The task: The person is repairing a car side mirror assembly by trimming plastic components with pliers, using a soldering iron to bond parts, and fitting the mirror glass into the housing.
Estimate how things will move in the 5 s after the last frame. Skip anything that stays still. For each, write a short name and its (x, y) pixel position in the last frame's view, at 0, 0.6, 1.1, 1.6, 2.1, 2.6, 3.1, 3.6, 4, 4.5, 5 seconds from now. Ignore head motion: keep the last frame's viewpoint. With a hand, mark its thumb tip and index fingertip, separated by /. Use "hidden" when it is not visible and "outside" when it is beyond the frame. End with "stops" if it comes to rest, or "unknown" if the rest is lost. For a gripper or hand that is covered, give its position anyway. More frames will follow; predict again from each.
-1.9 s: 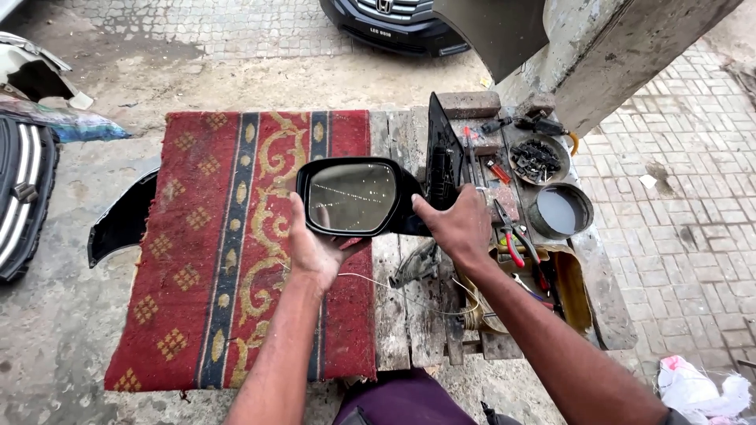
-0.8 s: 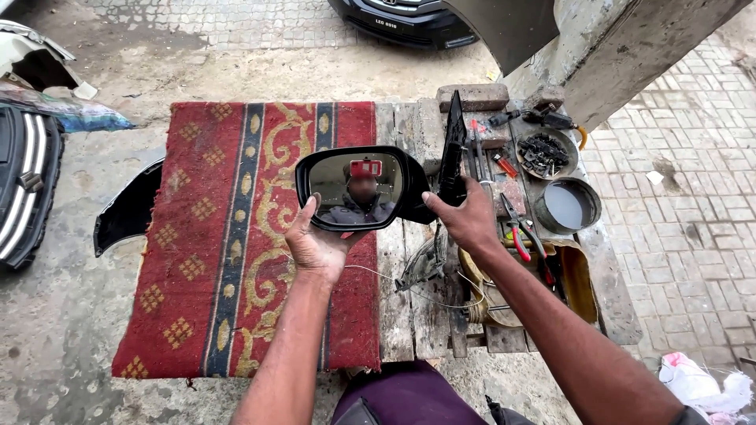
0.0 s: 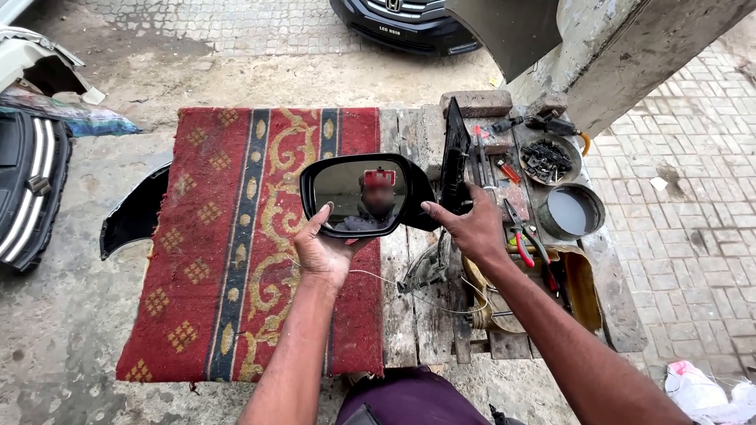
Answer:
black car side mirror assembly: (385, 191) (379, 191) (383, 194) (393, 201) (390, 195) (390, 195) (385, 187) (435, 140) (450, 139) (410, 150) (388, 152)
left hand: (328, 204)/(332, 197) (311, 205)/(320, 209) (319, 206)/(329, 215) (329, 222)/(333, 231) (322, 213)/(334, 225) (315, 198)/(324, 204) (318, 153)/(316, 155) (378, 205)/(371, 195) (408, 192)/(393, 156) (386, 171)/(377, 150) (317, 172)/(344, 159)
right hand: (430, 205)/(459, 191) (445, 182)/(460, 178) (446, 185)/(468, 163) (454, 190)/(458, 172) (450, 182)/(449, 171) (467, 164)/(467, 166) (430, 177)/(433, 198) (449, 167)/(414, 189) (451, 176)/(405, 193) (446, 185)/(437, 187) (413, 188)/(464, 164)

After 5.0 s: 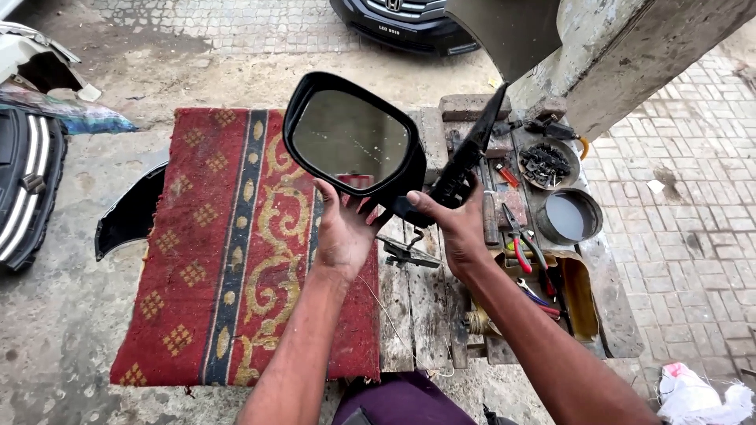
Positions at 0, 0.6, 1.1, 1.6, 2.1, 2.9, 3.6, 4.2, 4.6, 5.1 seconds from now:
black car side mirror assembly: (387, 159) (369, 157) (354, 169) (355, 169) (369, 198) (395, 196) (384, 201) (391, 202) stops
left hand: (315, 179)/(343, 165) (333, 178)/(342, 177) (345, 176)/(360, 172) (350, 167)/(376, 160) (363, 198)/(407, 210) (342, 183)/(373, 186) (312, 185)/(341, 190) (307, 180)/(355, 195) (312, 186)/(351, 193) (307, 185)/(343, 192)
right hand: (412, 196)/(463, 171) (405, 207)/(466, 141) (369, 224)/(393, 180) (347, 251)/(338, 206) (439, 150)/(432, 153) (483, 163)/(456, 168) (470, 180)/(468, 195) (476, 180)/(466, 199) (482, 183)/(470, 200) (480, 184)/(470, 193)

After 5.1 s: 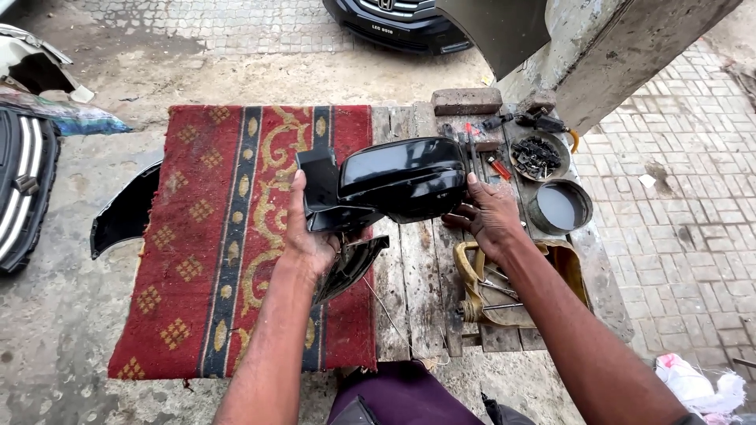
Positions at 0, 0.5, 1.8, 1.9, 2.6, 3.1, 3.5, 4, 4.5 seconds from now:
black car side mirror assembly: (384, 187) (391, 179) (400, 193) (399, 193) (388, 201) (380, 197) (376, 196) (366, 197) (367, 201)
left hand: (301, 174)/(336, 182) (320, 159)/(349, 179) (389, 204)/(387, 190) (405, 235)/(391, 193) (440, 260)/(405, 194) (425, 260)/(400, 199) (416, 255)/(394, 202) (407, 255)/(392, 202) (408, 260)/(392, 203)
right hand: (470, 172)/(461, 183) (470, 168)/(457, 178) (458, 167)/(446, 173) (460, 171)/(448, 179) (450, 171)/(438, 182) (440, 177)/(435, 171) (421, 207)/(425, 168) stops

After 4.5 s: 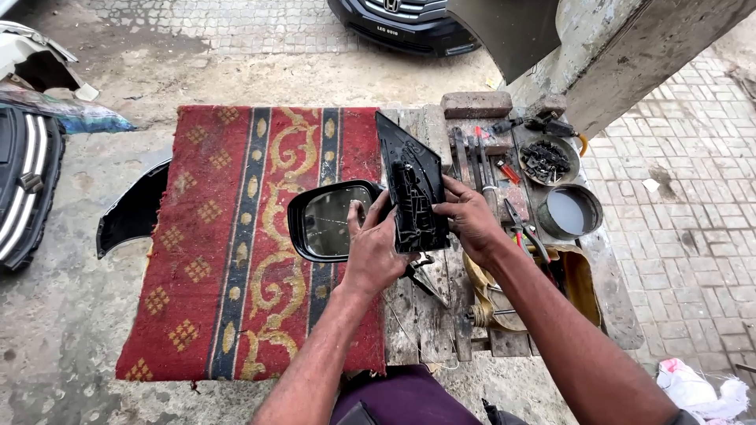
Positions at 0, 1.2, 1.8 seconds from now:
black car side mirror assembly: (380, 205) (377, 207) (396, 193)
left hand: (421, 265)/(406, 207) (427, 263)/(398, 209) (448, 232)/(409, 193)
right hand: (435, 213)/(435, 175) (430, 204)/(430, 179) (514, 223)/(524, 218)

